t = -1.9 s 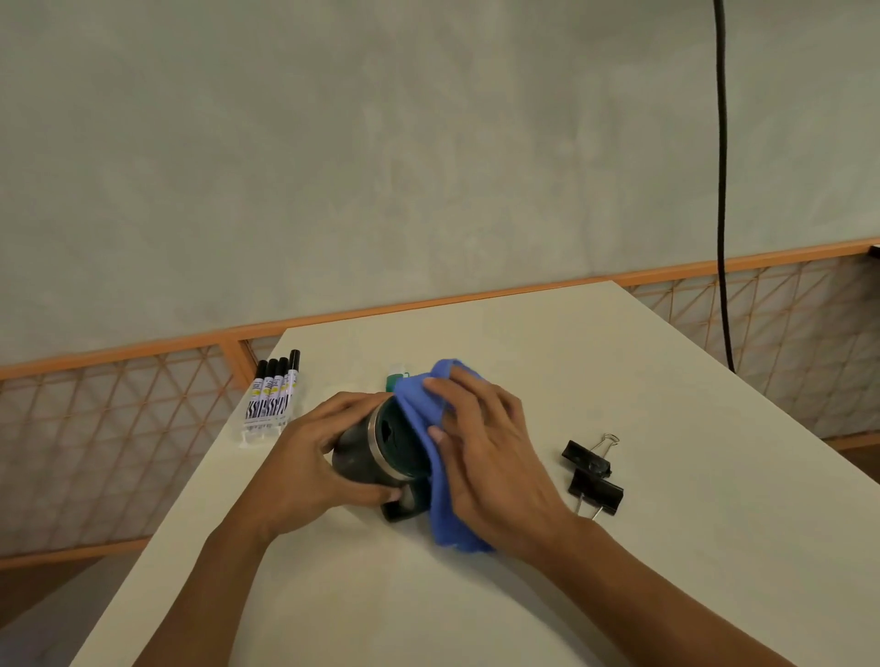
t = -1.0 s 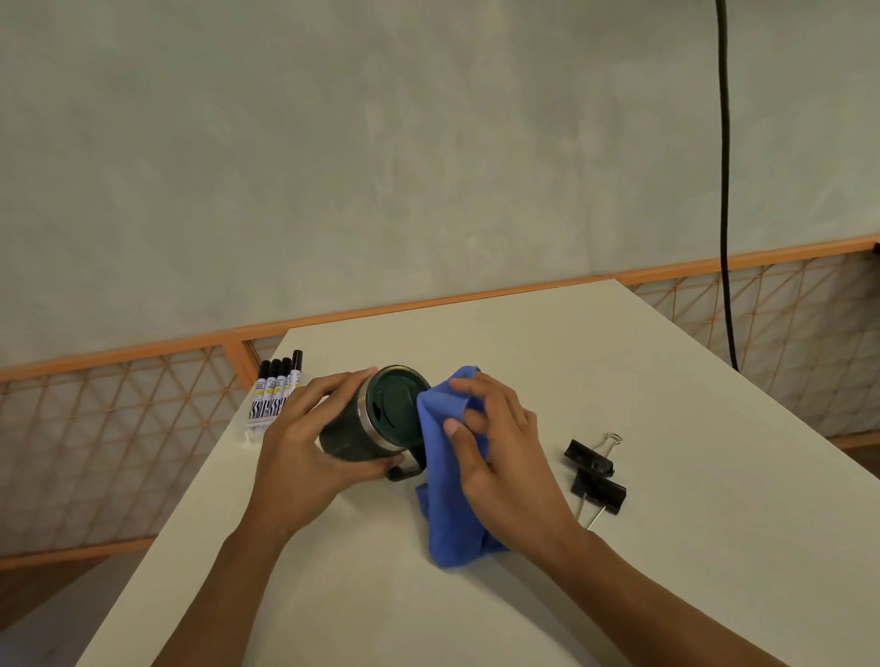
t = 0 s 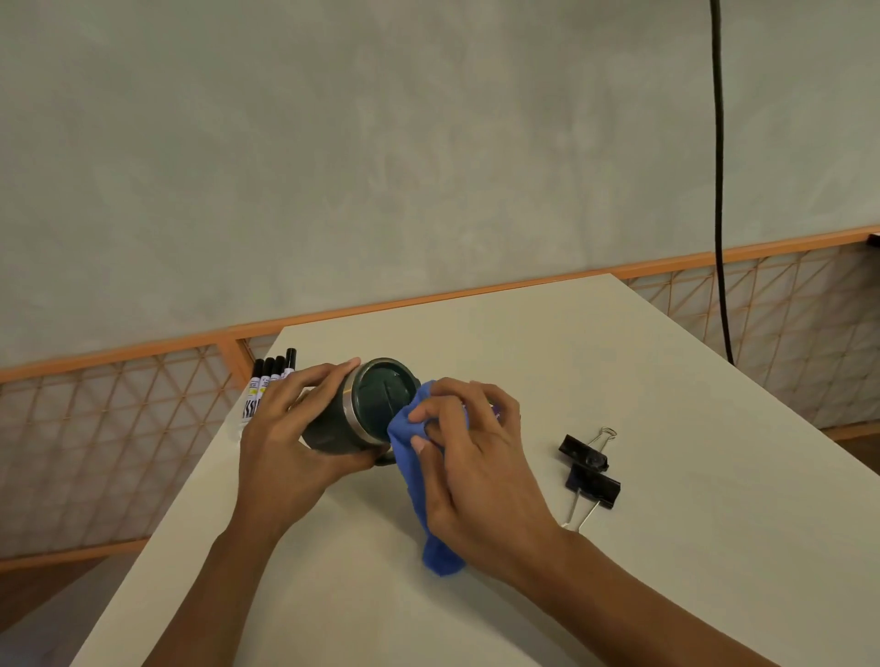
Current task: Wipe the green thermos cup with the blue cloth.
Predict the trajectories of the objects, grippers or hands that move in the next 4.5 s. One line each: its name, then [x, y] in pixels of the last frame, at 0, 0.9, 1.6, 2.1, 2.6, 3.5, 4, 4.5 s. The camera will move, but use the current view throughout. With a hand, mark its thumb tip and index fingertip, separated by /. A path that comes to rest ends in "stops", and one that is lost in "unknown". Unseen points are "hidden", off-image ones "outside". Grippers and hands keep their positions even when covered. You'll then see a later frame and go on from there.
green thermos cup: [360, 410] [370, 414] [425, 419] [421, 416] [430, 413] [480, 354] [483, 311] [471, 433]
blue cloth: [417, 468] [452, 473] [483, 471] [470, 457] [464, 463] [486, 442] [450, 425] [490, 463]
left hand: [383, 447]/[347, 365] [394, 439]/[353, 371] [392, 431]/[381, 381] [416, 443]/[396, 394] [448, 461]/[420, 398] [445, 469]/[407, 380] [414, 427]/[395, 445] [424, 494]/[397, 375]
right hand: [431, 437]/[424, 421] [469, 416]/[453, 375] [490, 398]/[481, 375] [458, 402]/[481, 355] [454, 392]/[474, 352] [485, 364]/[517, 327] [502, 298]/[486, 299] [488, 414]/[479, 363]

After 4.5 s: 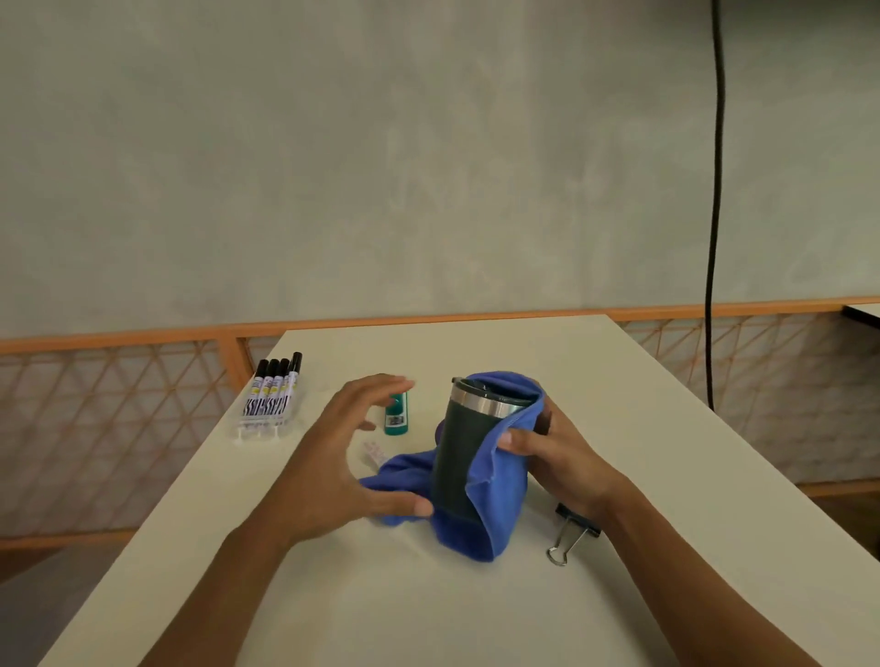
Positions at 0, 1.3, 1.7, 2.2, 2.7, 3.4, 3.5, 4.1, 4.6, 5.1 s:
green thermos cup: [474, 451] [431, 457] [426, 429] [468, 438] [457, 436] [480, 406] [479, 398] [462, 382] [453, 376] [454, 376]
blue cloth: [492, 481] [471, 464] [472, 507] [484, 529] [484, 529] [467, 508] [467, 506] [450, 532] stops
left hand: [427, 505]/[410, 389] [424, 521]/[419, 387] [418, 504]/[394, 370] [450, 512]/[418, 376] [423, 506]/[405, 375] [413, 505]/[399, 485] [408, 507]/[397, 498] [396, 497]/[381, 498] [413, 484]/[388, 499] [410, 482]/[388, 497]
right hand: [494, 434]/[486, 386] [456, 408]/[465, 383] [486, 513]/[474, 407] [498, 402]/[469, 409] [499, 423]/[481, 419] [537, 393]/[528, 382] [537, 389]/[532, 379] [508, 368]/[506, 359] [496, 365]/[496, 356] [496, 367]/[501, 354]

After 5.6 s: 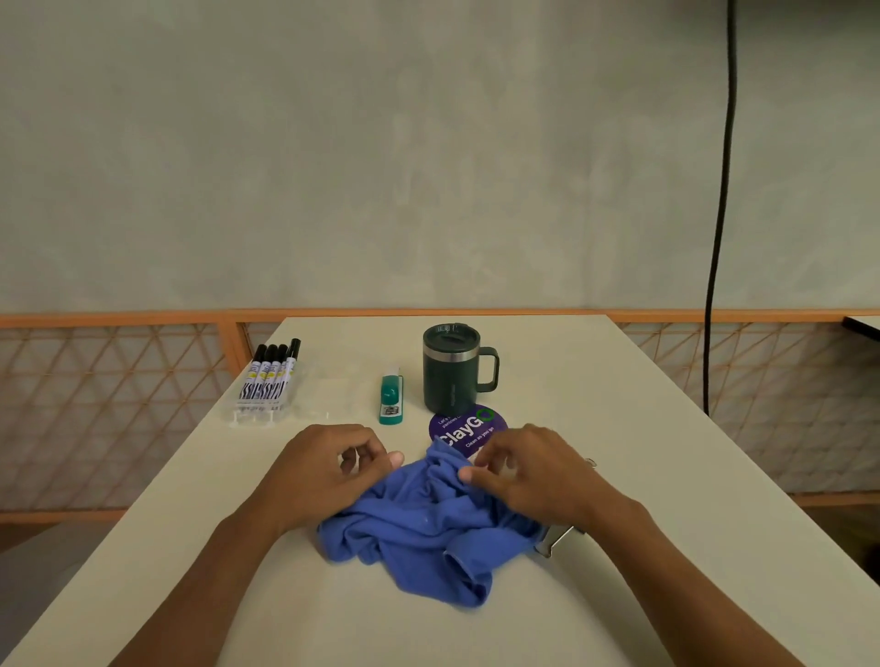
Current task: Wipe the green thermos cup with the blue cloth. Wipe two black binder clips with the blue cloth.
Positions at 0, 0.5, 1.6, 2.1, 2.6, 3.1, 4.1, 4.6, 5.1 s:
blue cloth: [432, 524] [453, 498] [590, 410] [577, 407] [555, 407] [528, 420] [496, 412] [489, 414] [486, 410]
black binder clip: [554, 538] [554, 538] [583, 511] [572, 516] [530, 496] [460, 412] [426, 407] stops
left hand: [397, 458]/[378, 471] [401, 441]/[407, 425] [548, 540]/[555, 523] [533, 499]/[550, 474] [502, 490]/[497, 476] [434, 429]/[437, 430] [407, 407]/[415, 429] [398, 392]/[403, 418] [404, 395]/[406, 421]
right hand: [465, 466]/[480, 465] [523, 381]/[505, 391] [594, 373]/[616, 341] [586, 357]/[589, 365] [572, 363]/[557, 367] [536, 419]/[528, 407] [460, 439]/[445, 423] [446, 442]/[438, 449] [457, 432]/[471, 470]

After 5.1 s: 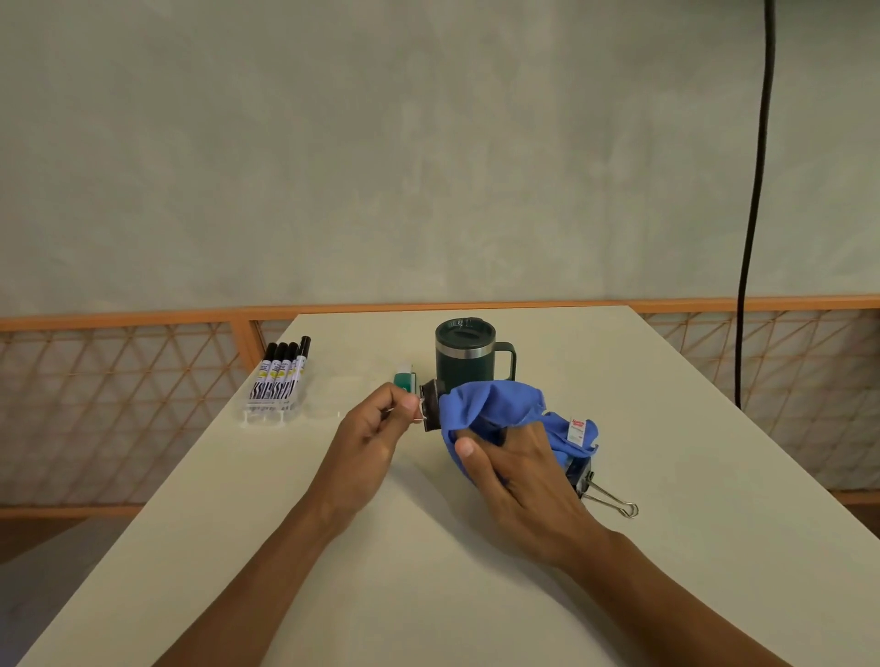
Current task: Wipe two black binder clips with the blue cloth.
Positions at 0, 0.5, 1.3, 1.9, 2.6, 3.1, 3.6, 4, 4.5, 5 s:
blue cloth: [502, 411] [501, 404] [485, 404] [485, 418] [493, 462] [494, 428] [471, 444] [467, 444] [467, 442] [470, 464]
black binder clip: [430, 406] [438, 410] [425, 408] [421, 402] [457, 426] [446, 430] [451, 422] stops
left hand: [414, 396]/[417, 423] [419, 397]/[422, 420] [411, 400]/[402, 418] [398, 395]/[393, 416] [435, 417]/[436, 436] [419, 406]/[427, 433] [426, 416]/[436, 436] stops
right hand: [471, 435]/[487, 474] [473, 427]/[484, 465] [464, 429]/[462, 423] [458, 446]/[453, 457] [472, 430]/[472, 441] [480, 447]/[469, 438] [467, 448]/[465, 413] [463, 442]/[466, 412] [465, 443]/[470, 413] [470, 437]/[463, 408]

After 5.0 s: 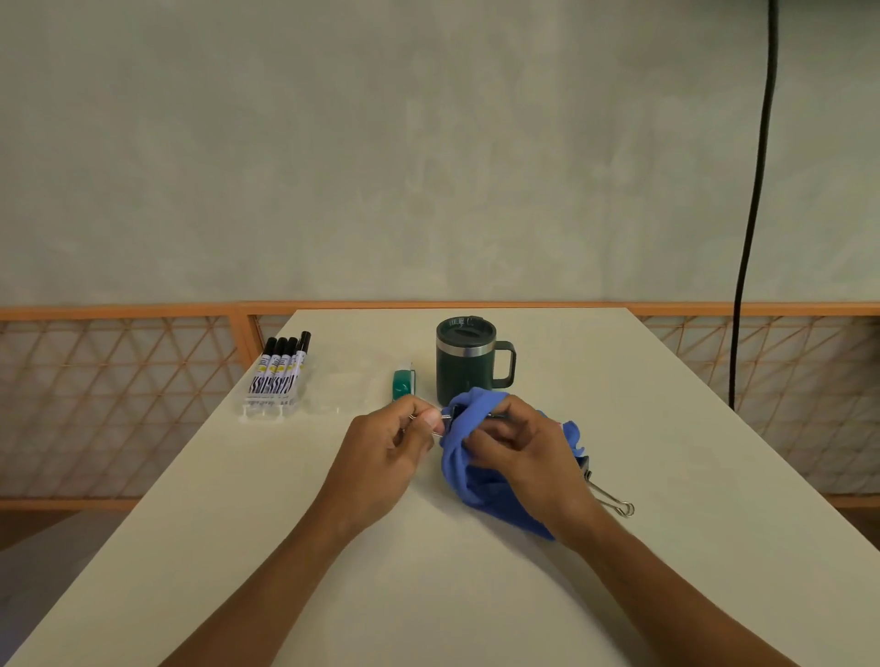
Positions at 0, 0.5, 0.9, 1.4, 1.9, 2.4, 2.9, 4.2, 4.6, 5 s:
blue cloth: [470, 461] [475, 468] [473, 469] [465, 430] [465, 470] [474, 471] [482, 478] [484, 476] [479, 472] [472, 471]
black binder clip: [448, 418] [455, 421] [454, 425] [430, 401] [421, 390] [451, 420] [463, 418] [431, 403] [441, 418] [451, 420]
left hand: [432, 412]/[438, 435] [439, 416]/[440, 438] [434, 409]/[442, 430] [409, 390]/[423, 416] [389, 379]/[402, 399] [413, 412]/[425, 417] [435, 418]/[443, 405] [393, 409]/[400, 402] [406, 422]/[414, 416] [414, 412]/[415, 401]
right hand: [470, 434]/[463, 405] [480, 428]/[465, 407] [468, 442]/[456, 409] [465, 439]/[449, 425] [477, 444]/[460, 448] [483, 427]/[473, 412] [491, 431]/[483, 428] [493, 432]/[483, 422] [484, 420]/[469, 419] [473, 427]/[464, 407]

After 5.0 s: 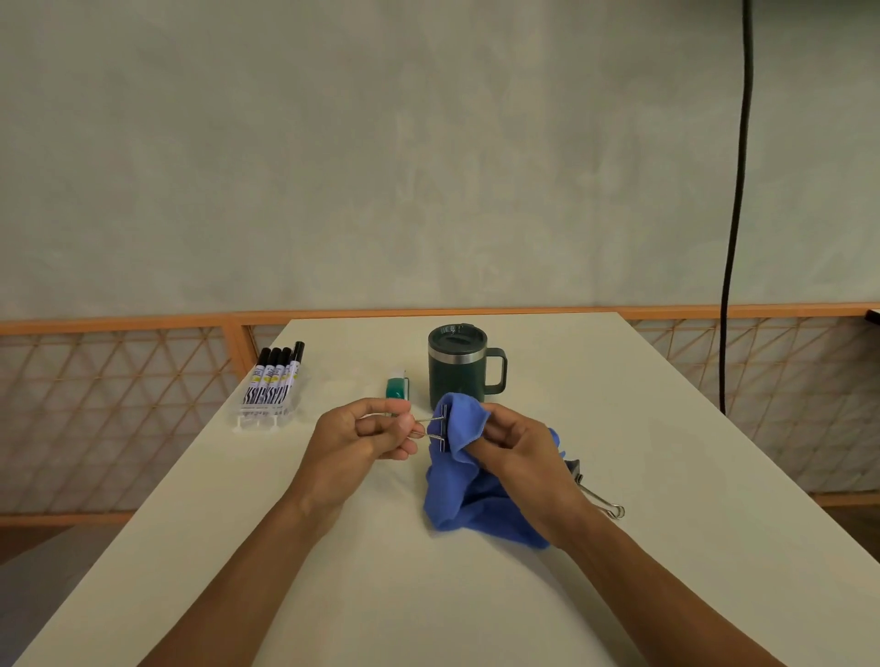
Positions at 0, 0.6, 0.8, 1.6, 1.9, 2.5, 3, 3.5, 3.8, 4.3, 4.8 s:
blue cloth: [465, 477] [464, 472] [472, 480] [468, 448] [466, 448] [467, 448] [468, 448] [483, 487] stops
black binder clip: [443, 428] [406, 397] [354, 377] [335, 379] stops
black binder clip: [575, 473] [575, 473] [575, 473] [575, 473] [575, 473] [575, 473] [575, 473] [570, 480] [567, 485] [556, 421] [469, 437]
left hand: [406, 420]/[408, 409] [364, 374]/[361, 368] [323, 345]/[320, 341] [329, 344]/[334, 342] [333, 348]/[337, 345] [337, 345]/[342, 341] [337, 343]/[334, 336] [405, 408]/[401, 396] [439, 465]/[444, 454] [403, 444]/[409, 434] [417, 442]/[430, 455]
right hand: [465, 434]/[456, 414] [484, 430]/[473, 410] [498, 438]/[479, 417] [424, 465]/[423, 456] [426, 465]/[425, 457] [427, 464]/[426, 456] [429, 463]/[427, 455] [506, 469]/[500, 446] [567, 493]/[575, 452] [550, 440]/[548, 400] [474, 470]/[476, 416]

